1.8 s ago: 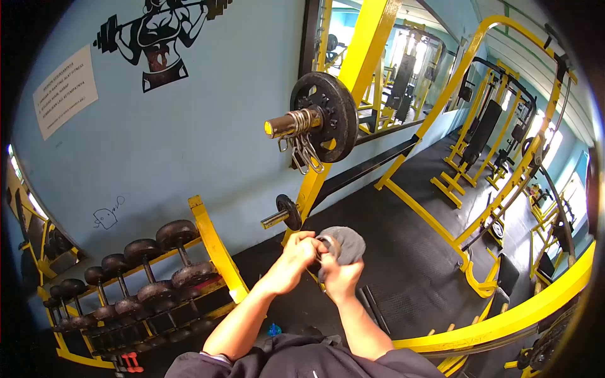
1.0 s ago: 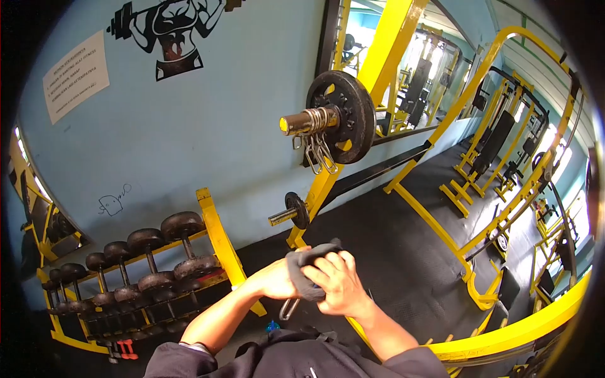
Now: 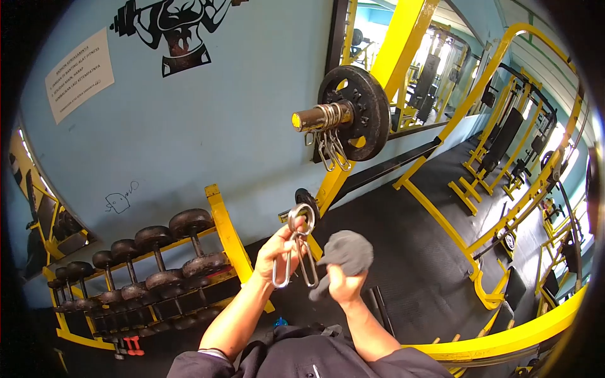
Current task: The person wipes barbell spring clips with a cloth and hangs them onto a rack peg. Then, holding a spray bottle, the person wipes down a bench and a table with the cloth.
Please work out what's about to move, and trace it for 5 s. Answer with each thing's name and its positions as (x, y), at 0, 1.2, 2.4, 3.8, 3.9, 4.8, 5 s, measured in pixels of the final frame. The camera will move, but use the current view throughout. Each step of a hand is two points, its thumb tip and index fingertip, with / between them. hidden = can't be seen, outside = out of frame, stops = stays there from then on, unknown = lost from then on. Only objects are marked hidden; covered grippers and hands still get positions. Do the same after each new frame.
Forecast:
grey and blue cloth: (346, 254) (323, 258) (332, 185) (308, 315) (302, 319) (350, 290) (377, 275)
metal spring clip: (298, 241) (299, 234) (319, 130) hidden hidden hidden hidden
metal spring clip: hidden hidden (290, 267) (290, 267) (290, 267) (323, 281) (362, 274)
left hand: (289, 245)/(301, 220) (300, 245)/(306, 211) (316, 134)/(307, 122) (287, 291)/(281, 283) (288, 283)/(283, 276) (313, 289)/(312, 290) (344, 285)/(345, 282)
right hand: (329, 262)/(328, 260) (316, 261)/(309, 242) (315, 187)/(328, 180) (302, 315)/(303, 314) (297, 318)/(297, 317) (343, 291)/(344, 291) (366, 276)/(369, 273)

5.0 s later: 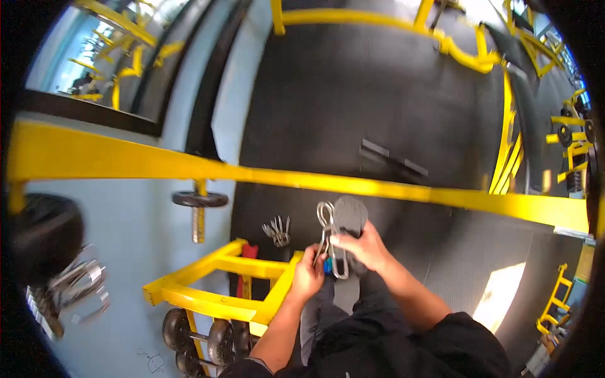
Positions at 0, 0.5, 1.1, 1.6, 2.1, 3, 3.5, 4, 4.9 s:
grey and blue cloth: (351, 216) (361, 332) outside (359, 355) (311, 327) (369, 353) (385, 342) (332, 370) (403, 274)
metal spring clip: (329, 236) (295, 331) (258, 338) (217, 333) (337, 316) (245, 317) (290, 305) (301, 338) (345, 337)
left hand: (323, 255)/(321, 248) (344, 372)/(300, 288) (278, 342)/(308, 318) (187, 321)/(281, 339) outside/(233, 343) (263, 327)/(283, 292) (288, 326)/(308, 295) (278, 353)/(305, 314) (327, 351)/(328, 334)
right hand: (335, 241)/(336, 222) (317, 359)/(314, 336) outside (371, 373)/(359, 352) (325, 329)/(330, 327) (384, 368)/(380, 352) (398, 351)/(391, 325) (322, 376)/(290, 317) (424, 281)/(414, 243)

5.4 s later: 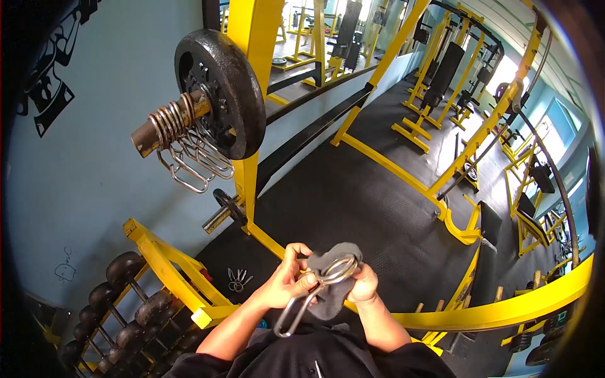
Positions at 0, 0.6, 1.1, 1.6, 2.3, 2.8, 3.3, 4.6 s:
grey and blue cloth: (333, 282) (331, 254) (367, 276) (262, 289) (233, 268) (238, 231) (255, 259) (281, 309)
metal spring clip: (320, 284) (322, 275) (293, 268) (223, 256) (207, 237) (226, 221) hidden hidden
left hand: (319, 274)/(311, 256) (317, 273)/(323, 269) (283, 272)/(283, 269) (221, 270)/(220, 266) (209, 253)/(201, 243) (227, 242)/(223, 232) (239, 228)/(234, 219) (237, 285)/(233, 283)
right hand: (353, 268)/(327, 256) (331, 268)/(329, 242) (384, 263)/(371, 244) (242, 296)/(252, 274) (216, 254)/(220, 248) (232, 239)/(239, 229) (248, 261)/(252, 256) (281, 310)/(282, 306)

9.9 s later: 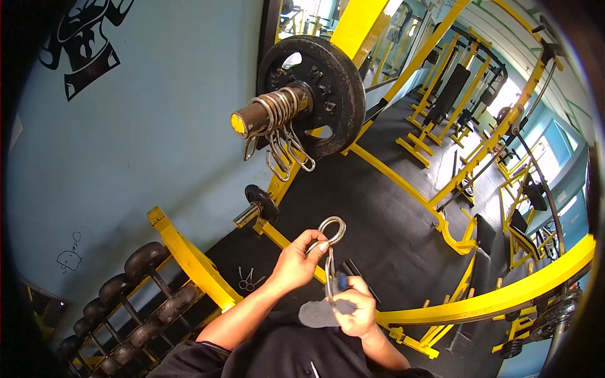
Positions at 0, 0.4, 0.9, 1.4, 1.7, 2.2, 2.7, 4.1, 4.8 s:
grey and blue cloth: (326, 310) (331, 259) (322, 280) (279, 280) (263, 258) (272, 250) (283, 254) (305, 303) (325, 293)
metal spring clip: (330, 248) (322, 228) (278, 236) (247, 241) (235, 232) (260, 214) (262, 212) hidden hidden
metal spring clip: hidden hidden hidden hidden hidden hidden hidden (277, 281) (332, 255)
left hand: (325, 244)/(323, 239) (323, 239)/(322, 234) (294, 251)/(274, 239) (258, 253)/(238, 235) (238, 249)/(226, 240) (253, 240)/(243, 233) (273, 255)/(267, 250) (280, 284)/(274, 285) (329, 260)/(330, 267)
right hand: (335, 309)/(333, 300) (322, 281)/(323, 260) (313, 278)/(324, 251) (259, 267)/(258, 261) (247, 251)/(248, 244) (259, 234)/(265, 226) (276, 256)/(285, 250) (303, 303)/(310, 299) (317, 296)/(321, 284)

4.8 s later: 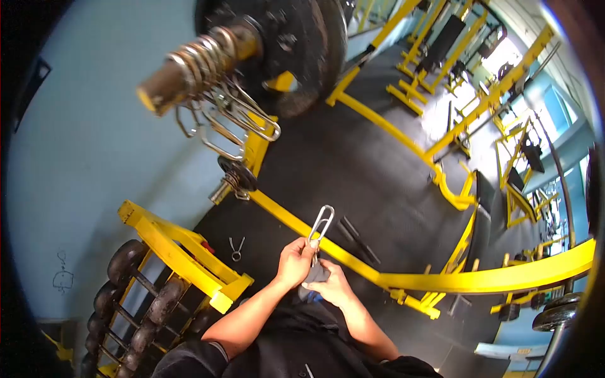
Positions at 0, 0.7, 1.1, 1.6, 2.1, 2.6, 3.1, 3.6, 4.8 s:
grey and blue cloth: (315, 279) (339, 258) (324, 233) (313, 243) (330, 232) (293, 279) (308, 288) (335, 224) (274, 263)
metal spring clip: (320, 234) (300, 232) (312, 260) (291, 246) (267, 236) (267, 240) (257, 243) (260, 241) (243, 245)
left hand: (315, 242)/(317, 249) (303, 229)/(303, 238) (328, 285)/(305, 234) (290, 238)/(293, 242) (216, 189)/(227, 184) (260, 202)/(249, 201) (222, 205)/(216, 208) (219, 204)/(225, 218) (214, 217)/(219, 228)
right hand: (305, 283)/(309, 268) (329, 258)/(337, 243) (326, 241)/(328, 232) (320, 235)/(326, 225) (331, 229)/(333, 214) (288, 279)/(280, 272) (313, 262)/(317, 245) (345, 217)/(355, 210) (259, 275)/(277, 254)

